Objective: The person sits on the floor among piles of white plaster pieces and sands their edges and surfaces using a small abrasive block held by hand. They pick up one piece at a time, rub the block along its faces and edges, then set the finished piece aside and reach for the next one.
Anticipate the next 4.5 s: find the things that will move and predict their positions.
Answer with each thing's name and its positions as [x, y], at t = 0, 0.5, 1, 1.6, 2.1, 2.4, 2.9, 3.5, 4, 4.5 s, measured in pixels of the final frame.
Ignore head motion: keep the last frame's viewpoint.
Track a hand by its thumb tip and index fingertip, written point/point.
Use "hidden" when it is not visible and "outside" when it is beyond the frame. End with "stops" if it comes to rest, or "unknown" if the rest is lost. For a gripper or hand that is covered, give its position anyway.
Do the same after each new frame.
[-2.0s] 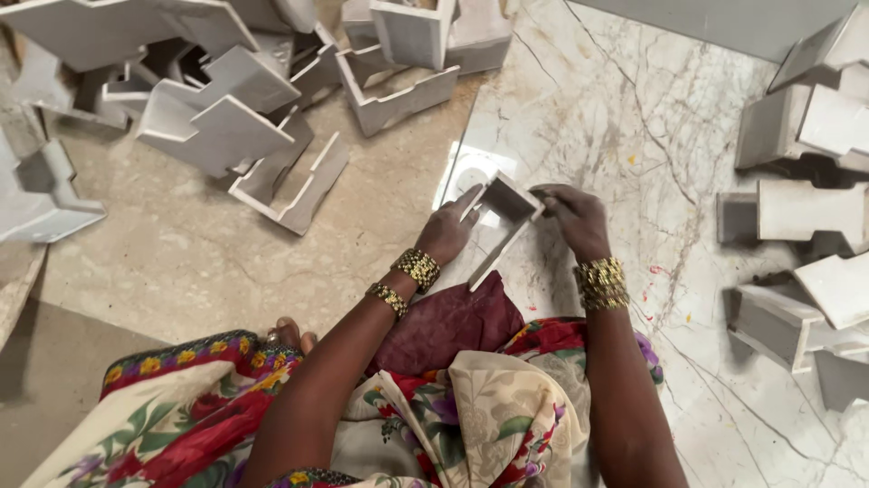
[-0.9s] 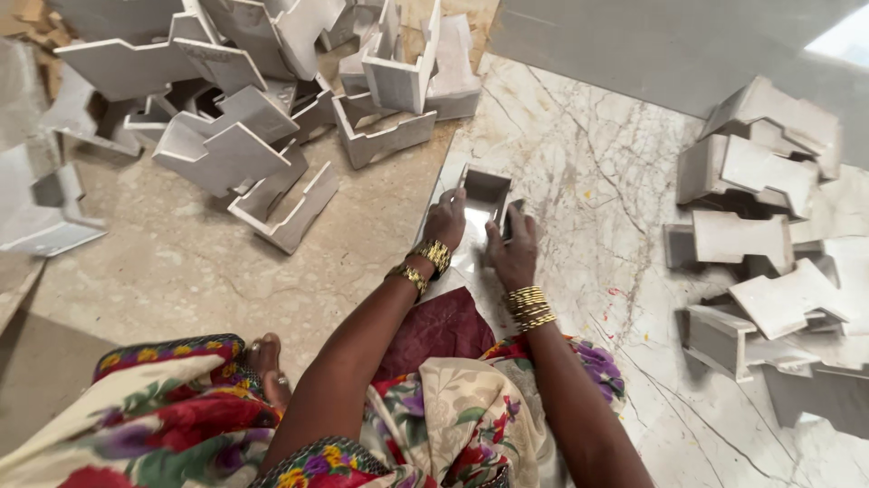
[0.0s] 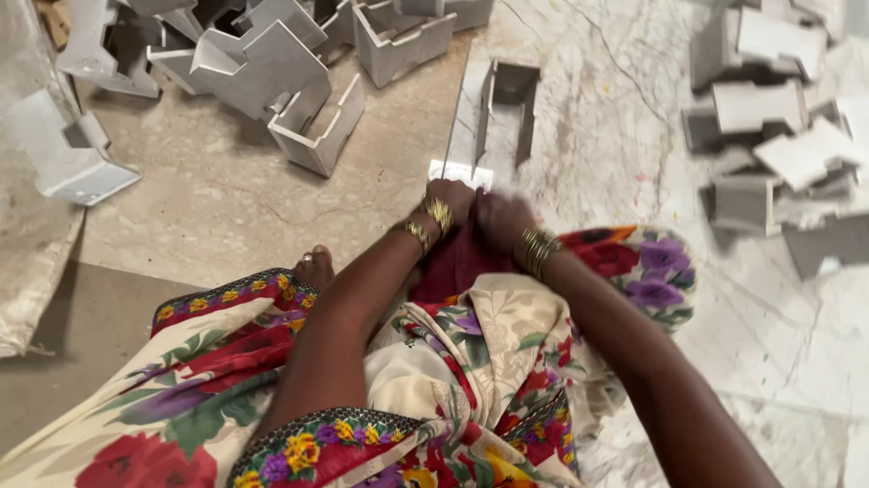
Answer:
white U-shaped plaster piece: [508, 111] [508, 111] [508, 111] [508, 111] [508, 111] [508, 111] [478, 99] [523, 104] [561, 102] [561, 102]
small dark abrasive block: hidden hidden [550, 62] [528, 132] [534, 112] [507, 119] [547, 104] [566, 113] [491, 129] hidden
maroon cloth: [459, 258] [477, 166] [462, 159] [452, 146] [428, 176] [422, 180] [445, 193] [465, 194] [450, 191] [483, 270]
left hand: [464, 204]/[461, 202] [464, 60]/[457, 53] [483, 109]/[467, 64] [479, 183]/[463, 168] [494, 179]/[474, 169] [492, 180]/[488, 123] [484, 185]/[481, 149] [440, 203]/[436, 203] [457, 179]/[462, 144] [454, 261]/[459, 256]
right hand: [481, 213]/[488, 199] [517, 99]/[537, 85] [513, 89]/[539, 70] [500, 156]/[512, 143] [513, 125]/[517, 122] [485, 144]/[488, 116] [496, 118]/[537, 102] [546, 107]/[559, 120] [473, 146]/[478, 140] [487, 266]/[475, 256]

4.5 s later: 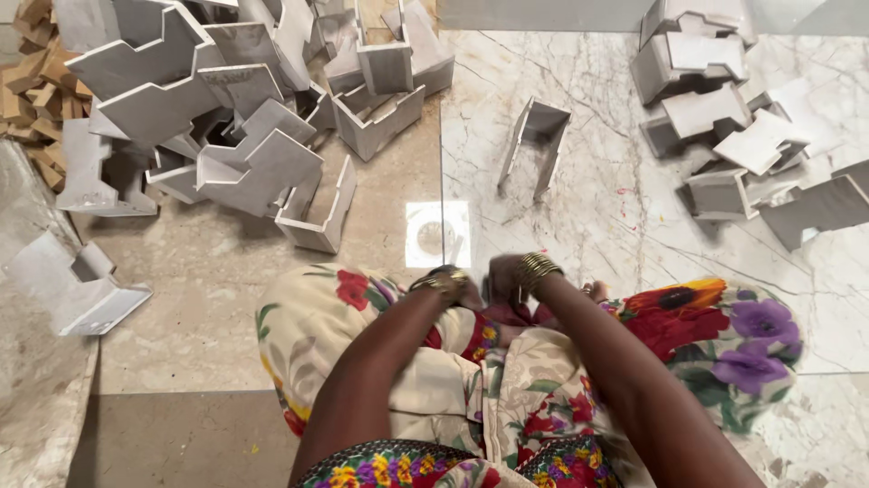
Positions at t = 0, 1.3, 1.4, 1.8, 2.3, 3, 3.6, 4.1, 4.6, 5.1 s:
white U-shaped plaster piece: [535, 146] [463, 207] [463, 205] [475, 216] [462, 208] [486, 223] [480, 207] [476, 193] [467, 190] [481, 196]
small dark abrasive block: hidden [456, 239] [441, 245] [448, 205] [470, 194] [503, 178] [499, 191] [493, 204] [505, 203] [517, 202]
maroon cloth: [505, 314] [493, 292] stops
left hand: [466, 307]/[469, 301] [421, 203]/[445, 211] [418, 197]/[452, 206] [434, 208]/[439, 229] [425, 203]/[452, 202] [458, 206]/[465, 209] [465, 202]/[452, 183] [482, 198]/[466, 174] [473, 192]/[461, 167] [497, 206]/[489, 192]
right hand: [503, 306]/[487, 299] [471, 242]/[458, 217] [470, 254]/[450, 230] [457, 204]/[453, 184] [468, 228]/[449, 218] [519, 184]/[503, 179] [526, 200]/[508, 186] [512, 212]/[495, 199] [493, 272]/[475, 276] [532, 207]/[530, 190]

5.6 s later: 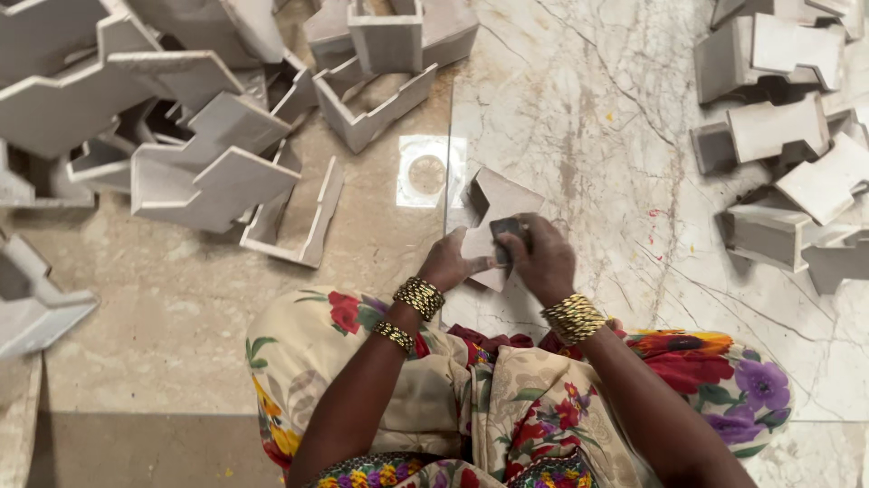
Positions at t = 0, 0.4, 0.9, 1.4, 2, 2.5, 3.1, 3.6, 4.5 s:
white U-shaped plaster piece: [497, 217] [502, 197] [507, 204] [510, 209] [487, 201] [486, 192] [493, 213] [498, 216] [488, 218]
small dark abrasive block: [509, 237] [492, 253] [507, 235] [544, 183] [527, 202] [407, 216] [438, 200] [555, 192] [504, 230]
left hand: [493, 261]/[473, 236] [481, 214]/[488, 219] [515, 261]/[513, 223] [514, 262]/[514, 238] [461, 200]/[466, 192] [407, 213]/[412, 210] [434, 202]/[426, 192] [475, 200]/[445, 177] [477, 192]/[445, 180]
right hand: [517, 230]/[526, 217] [500, 226]/[510, 227] [508, 212]/[520, 205] [535, 164]/[547, 158] [523, 191]/[530, 171] [475, 238]/[487, 188] [507, 219]/[535, 177] [558, 199]/[561, 192] [507, 245]/[500, 215]

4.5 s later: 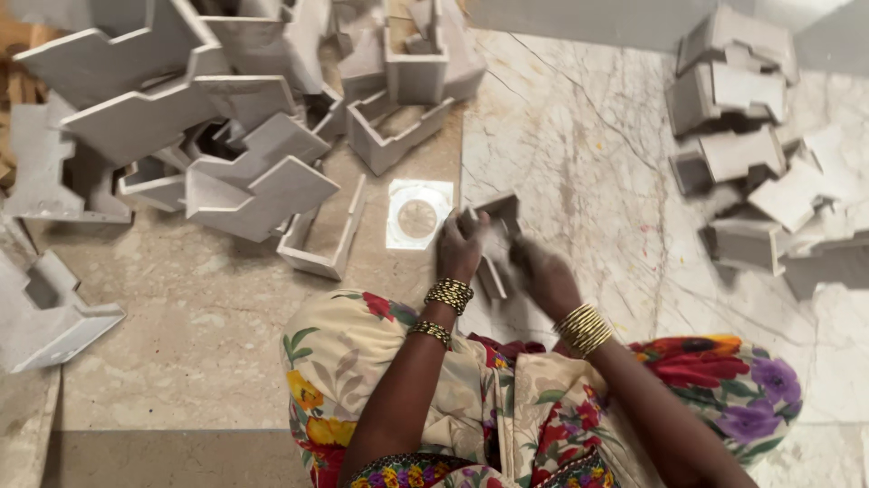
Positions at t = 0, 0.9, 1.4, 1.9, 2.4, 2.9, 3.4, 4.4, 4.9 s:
white U-shaped plaster piece: [496, 237] [482, 243] [483, 241] [486, 222] [467, 208] [480, 227] [479, 222] [480, 236] [473, 223]
small dark abrasive block: [513, 244] [469, 226] [486, 223] [496, 230] [505, 236] [522, 236] [538, 236] [476, 217] [540, 277]
left hand: [486, 212]/[454, 205] [430, 203]/[465, 205] [423, 203]/[445, 204] [447, 205]/[465, 231] [432, 196]/[452, 192] [435, 196]/[447, 197] [435, 196]/[449, 192] [468, 203]/[447, 201] [444, 197]/[434, 201]
right hand: [517, 258]/[509, 230] [467, 234]/[462, 212] [485, 235]/[488, 205] [474, 202]/[479, 167] [517, 236]/[507, 211] [477, 242]/[472, 228] [548, 233]/[544, 221] [486, 231]/[476, 211] [553, 292]/[556, 285]

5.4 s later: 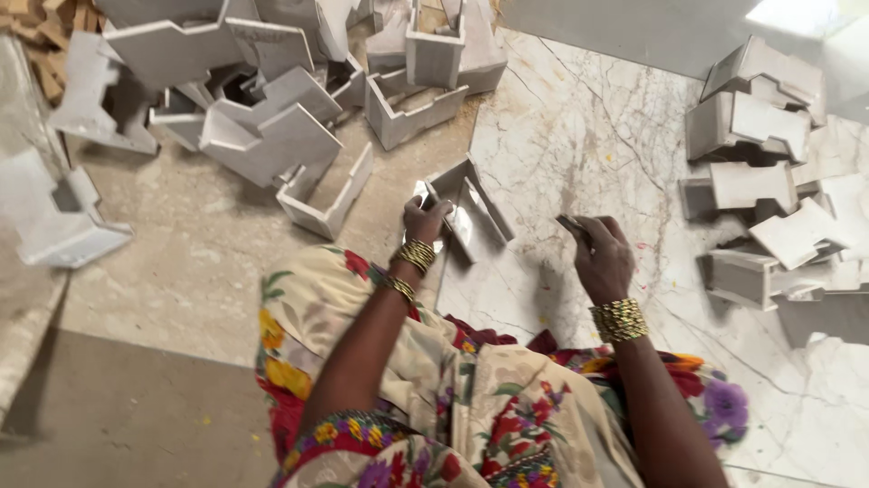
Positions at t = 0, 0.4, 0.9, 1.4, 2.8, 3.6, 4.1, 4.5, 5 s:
white U-shaped plaster piece: [466, 206] [494, 203] [508, 232] [522, 231] [494, 225] [511, 221] [517, 216] [529, 215] [528, 214]
small dark abrasive block: [570, 225] [567, 212] [572, 209] [544, 228] [559, 228] [527, 225] [545, 225] [537, 221] [520, 228]
left hand: [456, 200]/[438, 198] [491, 225]/[445, 186] [517, 265]/[469, 202] [518, 252]/[503, 238] [523, 264]/[523, 254] [481, 244]/[482, 231] [492, 245]/[491, 233] stops
right hand: [579, 230]/[577, 221] [574, 215]/[574, 202] [578, 213]/[583, 201] [553, 227]/[560, 227] [564, 231]/[572, 232] [523, 229]/[527, 215] [543, 221]/[544, 205] [528, 231]/[531, 211] [508, 241]/[515, 211]

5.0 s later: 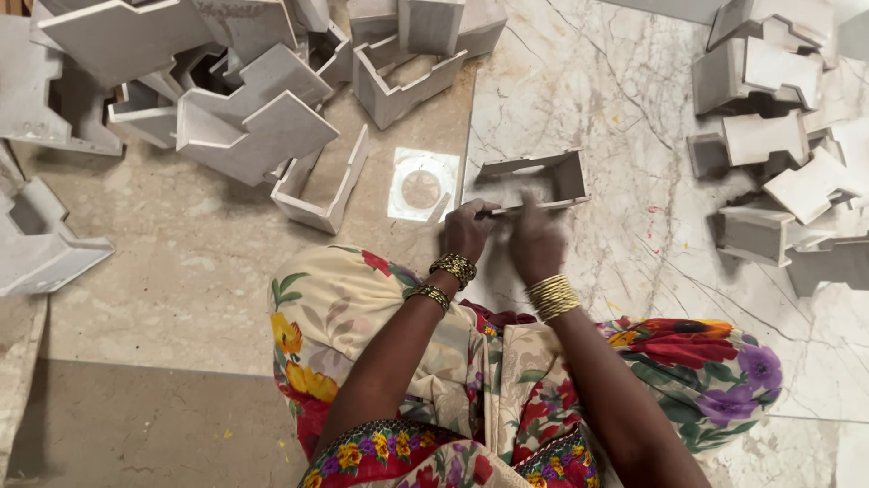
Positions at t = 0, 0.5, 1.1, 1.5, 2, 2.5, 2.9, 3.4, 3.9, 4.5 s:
white U-shaped plaster piece: [534, 184] [534, 184] [525, 180] [495, 172] outside outside stops
small dark abrasive block: [528, 201] [482, 216] [526, 166] [602, 217] [573, 197] [716, 128] hidden hidden hidden [803, 252]
white U-shaped plaster piece: [756, 141] [756, 141] [756, 141] [756, 141] [756, 141] [756, 141] [756, 141] [772, 138] [664, 124] [657, 125]
white U-shaped plaster piece: [812, 186] [812, 186] [812, 186] [812, 186] [812, 186] [812, 186] [814, 186] [795, 183] [726, 136] [724, 141]
white U-shaped plaster piece: [758, 236] [758, 236] [758, 236] [758, 236] [758, 236] [758, 236] [758, 236] [758, 236] [704, 199] [731, 208]
white U-shaped plaster piece: [830, 268] [830, 268] [830, 268] [830, 268] [830, 268] [830, 268] [830, 268] [830, 268] [830, 268] [859, 255]
left hand: [493, 217]/[497, 204] [487, 209]/[493, 208] [496, 192]/[495, 184] [510, 205]/[507, 190] outside [432, 45]/outside [547, 194]/[551, 184] [722, 194]/[756, 115] [636, 178]/[644, 116] [680, 235]/[701, 201]
right hand: [516, 215]/[522, 183] [494, 228]/[494, 196] [526, 160]/[526, 141] [602, 217]/[598, 197] [578, 205]/[583, 182] [721, 133]/[735, 103] [815, 183]/[843, 209] [764, 185]/[758, 208] [708, 149]/[713, 157] [813, 261]/[834, 264]

